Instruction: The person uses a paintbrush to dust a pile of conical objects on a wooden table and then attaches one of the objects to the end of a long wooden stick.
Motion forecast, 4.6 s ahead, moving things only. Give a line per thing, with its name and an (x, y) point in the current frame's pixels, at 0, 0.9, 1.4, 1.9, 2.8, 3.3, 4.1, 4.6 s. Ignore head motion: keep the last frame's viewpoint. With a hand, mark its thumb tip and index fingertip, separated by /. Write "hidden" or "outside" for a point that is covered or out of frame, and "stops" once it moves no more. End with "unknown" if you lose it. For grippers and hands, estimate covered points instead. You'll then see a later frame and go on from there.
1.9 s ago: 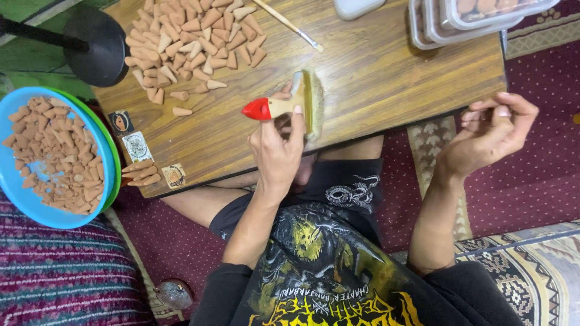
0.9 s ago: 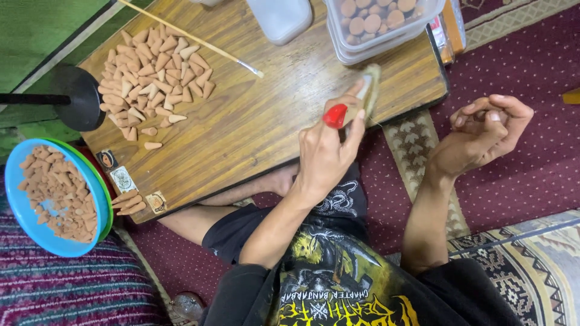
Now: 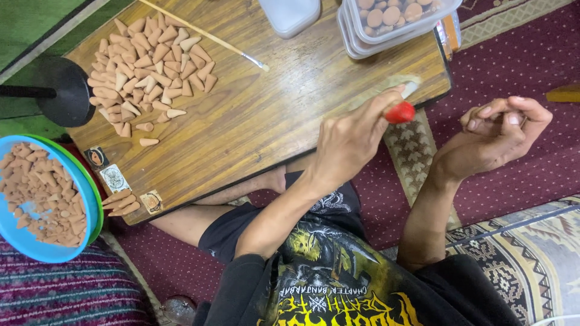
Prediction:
wide paintbrush with red-tipped handle: (395, 98) (404, 107) (370, 96) (376, 118) (279, 106) (390, 86) (440, 80) (341, 110)
left hand: (382, 115)/(398, 92) (390, 114)/(408, 108) (363, 113)/(364, 99) (358, 124)/(381, 114) (281, 135)/(274, 108) (223, 129)/(240, 97) (242, 126)/(274, 92) (182, 157)/(221, 114)
right hand: (518, 117)/(510, 103) (576, 149)/(566, 135) (535, 136)/(528, 128) (504, 130)/(496, 121) (291, 121)/(281, 89) (360, 92)/(375, 110) (426, 86)/(426, 89) (318, 121)/(337, 129)

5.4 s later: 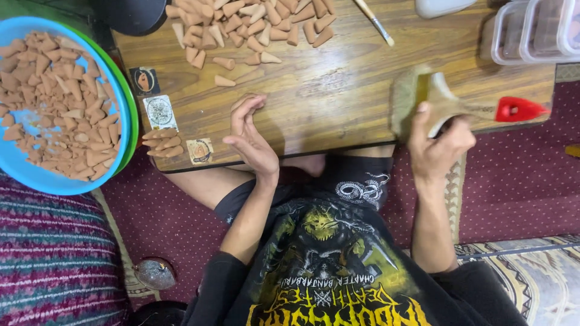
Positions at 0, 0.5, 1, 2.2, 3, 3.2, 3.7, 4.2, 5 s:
wide paintbrush with red-tipped handle: (451, 106) (376, 107) (405, 105) (476, 103) (487, 104) (489, 101) stops
left hand: (221, 142)/(261, 98) (237, 113)/(228, 101) (234, 121)/(230, 104) (298, 96)/(286, 79) (351, 87)/(345, 72) (354, 87)/(349, 71) (343, 128)/(334, 90) (317, 144)/(311, 113) (351, 81)/(340, 45)
right hand: (425, 103)/(432, 119) (349, 107)/(368, 116) (379, 105)/(394, 107) (453, 99)/(465, 106) (479, 106)/(564, 108) (498, 104)/(540, 101) (352, 116)/(363, 85) (322, 125)/(317, 101) (406, 70)/(424, 36)

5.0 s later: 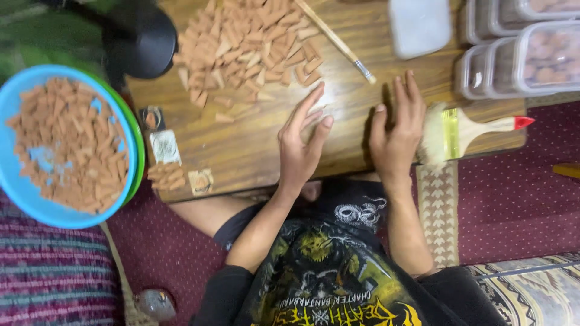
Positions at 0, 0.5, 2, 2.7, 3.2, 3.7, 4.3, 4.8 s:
wide paintbrush with red-tipped handle: (468, 130) (468, 130) (465, 133) (436, 146) (332, 123) (300, 163) (260, 194) (259, 175)
left hand: (333, 118)/(322, 87) outside (373, 103)/(374, 102) (277, 145)/(295, 152) (196, 167)/(223, 166) (168, 185)/(199, 178) (154, 189)/(193, 174) (134, 182)/(183, 165)
right hand: (384, 105)/(396, 77) (381, 79)/(401, 47) (491, 124)/(536, 121) (428, 148)/(446, 141) (329, 142)/(333, 129) (287, 172)/(291, 169) (254, 222)/(256, 194) (248, 191)/(254, 181)

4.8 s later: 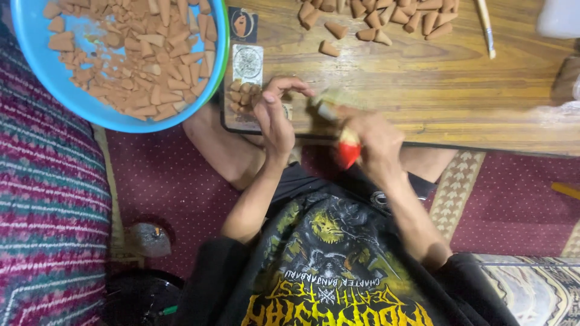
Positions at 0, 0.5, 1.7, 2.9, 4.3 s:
wide paintbrush with red-tipped handle: (341, 125) (473, 77) (349, 116) (399, 118) (354, 146)
left hand: (263, 90)/(308, 87) (301, 99)/(332, 87) (254, 144)/(280, 104) (281, 130)/(319, 100) (264, 129)/(310, 94)
right hand: (338, 138)/(349, 129) (462, 89)/(466, 85) (353, 126)/(358, 119) (406, 127)/(410, 123) (359, 158)/(358, 137)

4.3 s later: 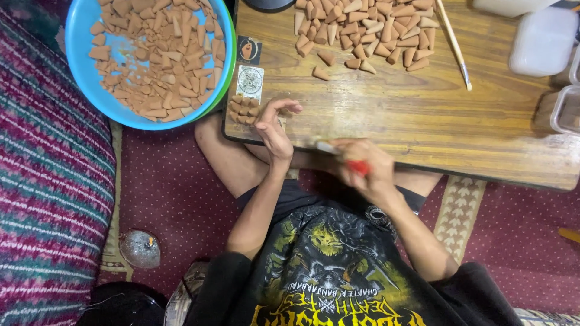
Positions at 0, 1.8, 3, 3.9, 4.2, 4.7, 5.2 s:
wide paintbrush with red-tipped handle: (337, 155) (354, 181) (364, 187) (343, 183) (432, 203) (324, 181) (319, 185)
left hand: (252, 127)/(298, 104) (257, 129)/(296, 101) (249, 137)/(295, 107) (259, 149)/(313, 113) (255, 140)/(309, 108) (252, 126)/(285, 117) (226, 144)/(268, 125)
right hand: (341, 165)/(342, 147) (350, 178)/(358, 183) (351, 187)/(357, 184) (363, 197)/(372, 195) (414, 200)/(423, 202) (317, 186)/(321, 186) (316, 189)/(318, 184)

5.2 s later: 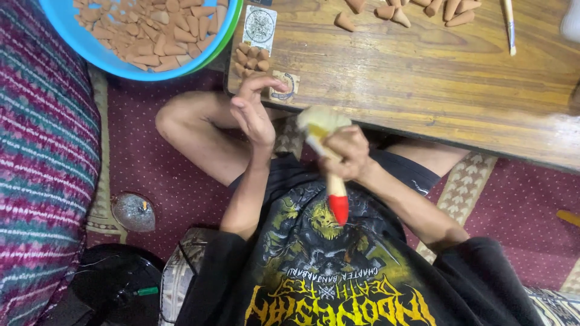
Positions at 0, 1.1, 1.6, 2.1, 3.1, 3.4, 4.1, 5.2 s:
wide paintbrush with red-tipped handle: (328, 156) (389, 115) (407, 67) (343, 56) (351, 123) (376, 81) (367, 121) (524, 94)
left hand: (231, 102)/(280, 83) (345, 60)/(342, 49) (276, 64)/(325, 46) (216, 109)/(273, 74) (195, 119)/(251, 83) (223, 112)/(278, 80) (275, 86)/(320, 64) (374, 123)/(370, 77)
right hand: (324, 160)/(327, 155) (403, 114)/(407, 112) (412, 78)/(404, 83) (346, 71)/(343, 62) (368, 131)/(350, 123) (370, 96)/(376, 85) (369, 125)/(367, 120) (528, 98)/(555, 86)

